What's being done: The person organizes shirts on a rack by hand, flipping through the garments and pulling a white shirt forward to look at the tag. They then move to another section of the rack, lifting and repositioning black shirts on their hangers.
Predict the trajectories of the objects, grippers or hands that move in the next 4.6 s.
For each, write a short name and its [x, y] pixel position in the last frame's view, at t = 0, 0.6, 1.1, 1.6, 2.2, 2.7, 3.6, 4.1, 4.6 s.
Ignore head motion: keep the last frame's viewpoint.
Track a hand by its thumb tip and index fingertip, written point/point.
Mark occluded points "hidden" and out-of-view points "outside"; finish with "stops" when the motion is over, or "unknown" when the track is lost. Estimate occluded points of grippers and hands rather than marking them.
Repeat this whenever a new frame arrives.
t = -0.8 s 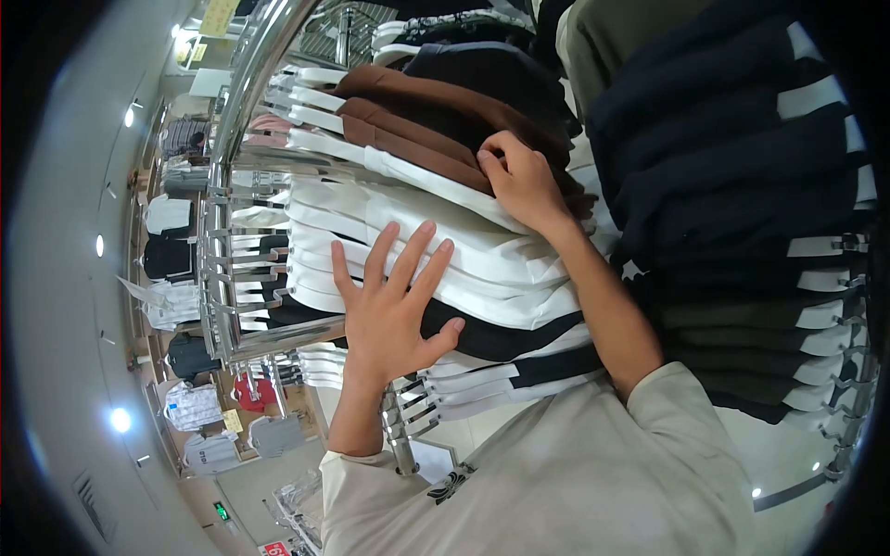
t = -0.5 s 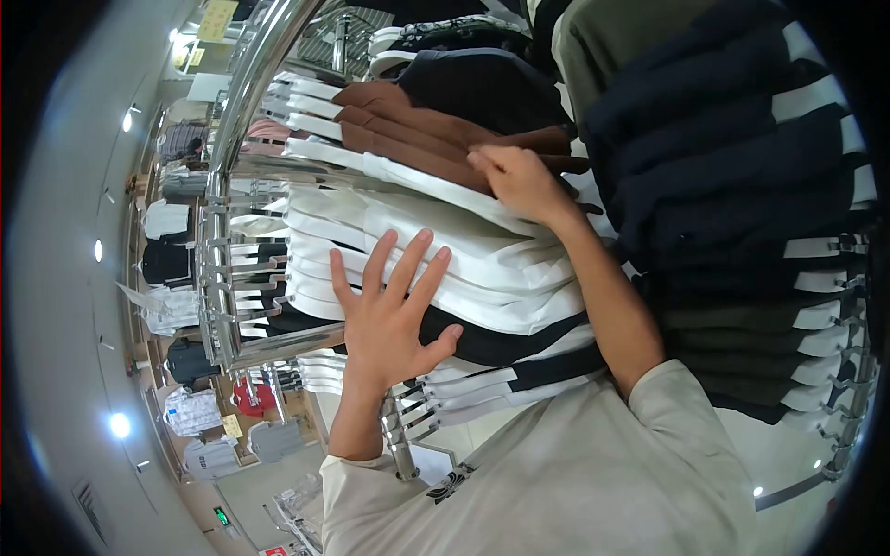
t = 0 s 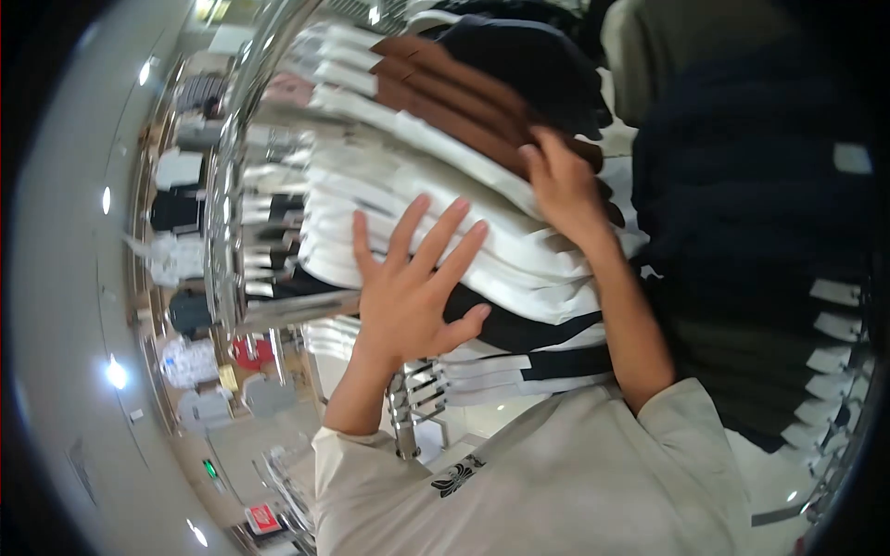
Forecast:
bunch of white shirts on hangers: [331, 338] [331, 338] [331, 338] [331, 338] [331, 338] [331, 338] [331, 338] [338, 321] [335, 315]
left hand: [484, 305]/[474, 227] [421, 308]/[404, 305] [433, 397]/[420, 388] [387, 395]/[383, 391] [393, 397]/[390, 391] [352, 374]/[351, 370] [313, 327]/[315, 324] [321, 328]/[324, 325] [322, 319]/[330, 312]
right hand: [528, 148]/[532, 129] [497, 192]/[485, 162] [582, 334]/[581, 313] [340, 502]/[346, 484] [363, 375]/[350, 357] [346, 347]/[330, 335] [330, 354]/[325, 347] [313, 340]/[304, 331] [328, 327]/[328, 317]

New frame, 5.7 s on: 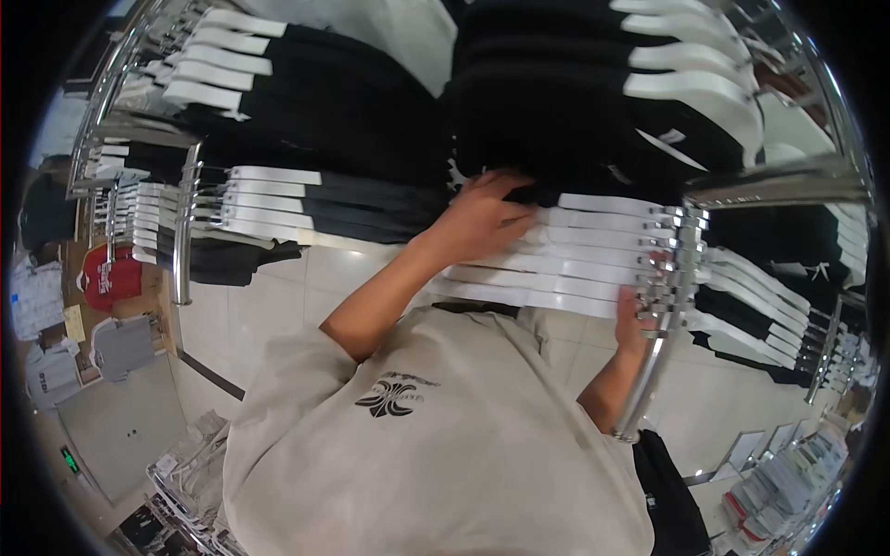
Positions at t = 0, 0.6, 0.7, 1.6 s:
bunch of white shirts on hangers: [556, 257] [446, 218] stops
black printed shirt on a white hanger: [577, 146] [577, 146] [577, 146] [596, 196]
left hand: [526, 222]/[532, 212] [438, 120]/[422, 75] [466, 101]/[454, 51] [494, 254]/[514, 196]
right hand: [624, 284]/[665, 258] [556, 337]/[593, 353] [537, 332]/[574, 343] [531, 235]/[568, 214]

